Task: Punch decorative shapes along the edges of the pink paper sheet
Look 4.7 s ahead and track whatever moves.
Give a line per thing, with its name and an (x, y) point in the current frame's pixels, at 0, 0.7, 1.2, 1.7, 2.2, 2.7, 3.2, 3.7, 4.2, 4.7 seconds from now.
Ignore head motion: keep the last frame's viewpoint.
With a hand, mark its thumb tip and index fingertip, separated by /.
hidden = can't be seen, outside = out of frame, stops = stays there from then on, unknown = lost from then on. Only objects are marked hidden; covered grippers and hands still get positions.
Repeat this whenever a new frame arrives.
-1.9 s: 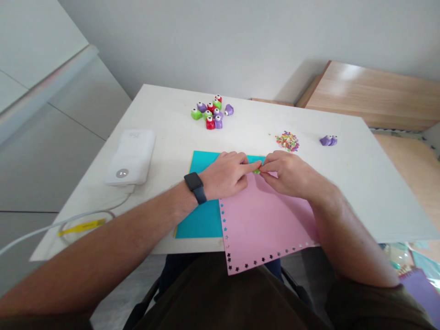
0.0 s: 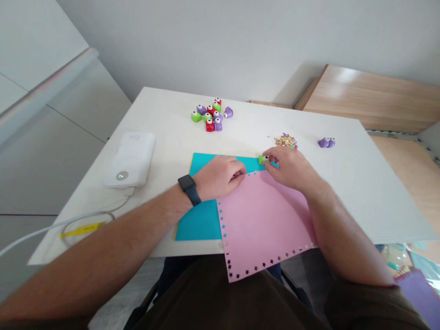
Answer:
pink paper sheet: (264, 221) (262, 224) (263, 227) (265, 224) (265, 224) (265, 223) (257, 209) (256, 216) stops
green craft punch: (263, 159) (262, 159) (262, 159) (262, 159) (262, 159) (260, 156) (265, 147) (280, 147) (316, 146) (317, 150)
left hand: (243, 176)/(243, 177) (242, 180)/(242, 183) (242, 180)/(242, 183) (241, 179)/(241, 182) (243, 178)/(240, 181) (241, 177)/(238, 179) (231, 165)/(232, 168) (230, 171)/(231, 174) stops
right hand: (265, 162)/(263, 159) (261, 170)/(257, 172) (261, 170)/(256, 174) (288, 143)/(287, 144) (266, 155)/(268, 153) (261, 158)/(258, 154) (266, 149)/(265, 145) (282, 149)/(282, 143) (316, 147)/(318, 144) (319, 150)/(321, 148)

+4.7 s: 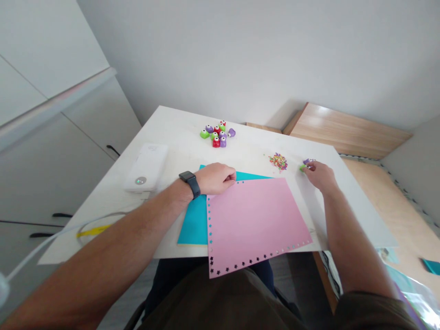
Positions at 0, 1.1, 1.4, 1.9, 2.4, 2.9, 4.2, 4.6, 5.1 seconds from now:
purple craft punch: (223, 142) (223, 142) (223, 144) (240, 156) (250, 172) (247, 174) (247, 177) stops
right hand: (304, 168)/(306, 166) (228, 148)/(227, 138) (224, 145)/(223, 140) (242, 156)/(243, 155) (252, 173)/(250, 169) (251, 177)/(245, 169) (253, 179)/(242, 176) (254, 182)/(244, 180) (253, 183)/(245, 180)

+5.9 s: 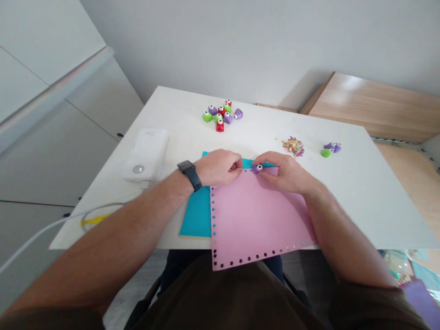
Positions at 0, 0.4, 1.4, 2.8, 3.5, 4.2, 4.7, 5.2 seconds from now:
left hand: (239, 170)/(238, 172) (240, 170)/(239, 172) (239, 170)/(239, 171) (239, 169)/(239, 172) (240, 169)/(239, 171) (239, 168)/(239, 170) (247, 168)/(261, 165) (248, 171)/(262, 171)
right hand: (262, 173)/(253, 168) (263, 170)/(255, 167) (262, 171)/(257, 169) (262, 170)/(257, 170) (263, 169)/(257, 169) (265, 171)/(258, 171) (265, 173)/(259, 174) (264, 173)/(262, 180)

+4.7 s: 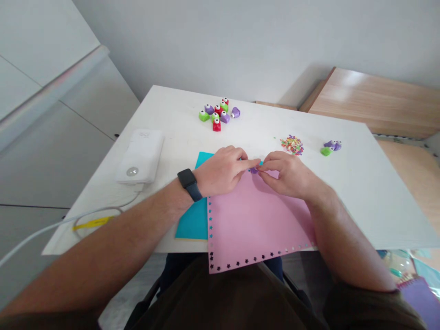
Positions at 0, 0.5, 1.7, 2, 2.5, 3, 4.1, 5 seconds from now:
left hand: (245, 168)/(259, 165) (245, 171)/(259, 171) (243, 173)/(255, 161) (243, 171)/(251, 163) (242, 169)/(249, 166) (241, 170)/(247, 168) (245, 170)/(259, 161) (248, 177)/(262, 169)

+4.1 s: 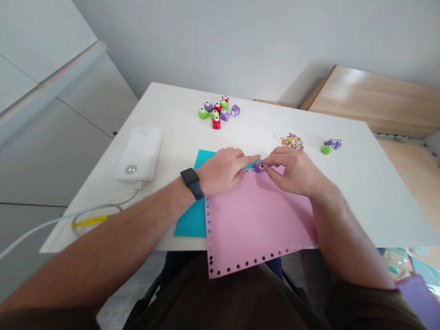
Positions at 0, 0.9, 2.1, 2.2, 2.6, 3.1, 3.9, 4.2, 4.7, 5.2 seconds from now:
pink paper sheet: (258, 217) (258, 216) (258, 216) (258, 216) (258, 217) (257, 221) (256, 225) stops
purple craft punch: (259, 167) (260, 168) (259, 168) (259, 168) (260, 165) (262, 159) stops
left hand: (245, 168)/(259, 159) (248, 175)/(262, 167) (246, 176)/(261, 167) (246, 177)/(260, 164) (245, 175)/(255, 159) (244, 174)/(255, 165) (245, 177)/(252, 178) stops
right hand: (268, 169)/(260, 169) (266, 172)/(262, 179) (265, 169)/(263, 175) (266, 169)/(263, 173) (264, 168)/(257, 165) (263, 161)/(259, 159) (270, 172)/(257, 174) (270, 172)/(256, 171) (286, 163)/(272, 162) (296, 155)/(287, 150)

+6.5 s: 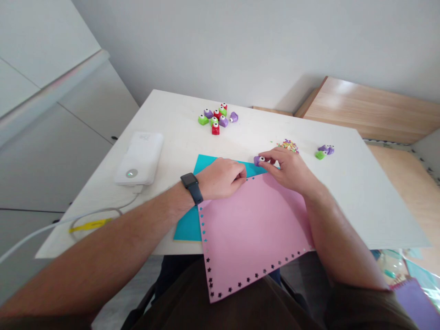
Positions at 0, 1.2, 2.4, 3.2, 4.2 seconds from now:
pink paper sheet: (254, 230) (248, 224) stops
purple craft punch: (259, 160) (253, 166) (252, 168) stops
right hand: (261, 163)/(256, 160) (255, 169)/(250, 164) (253, 173)/(248, 167) (255, 175)/(250, 172) (255, 176)/(251, 172)

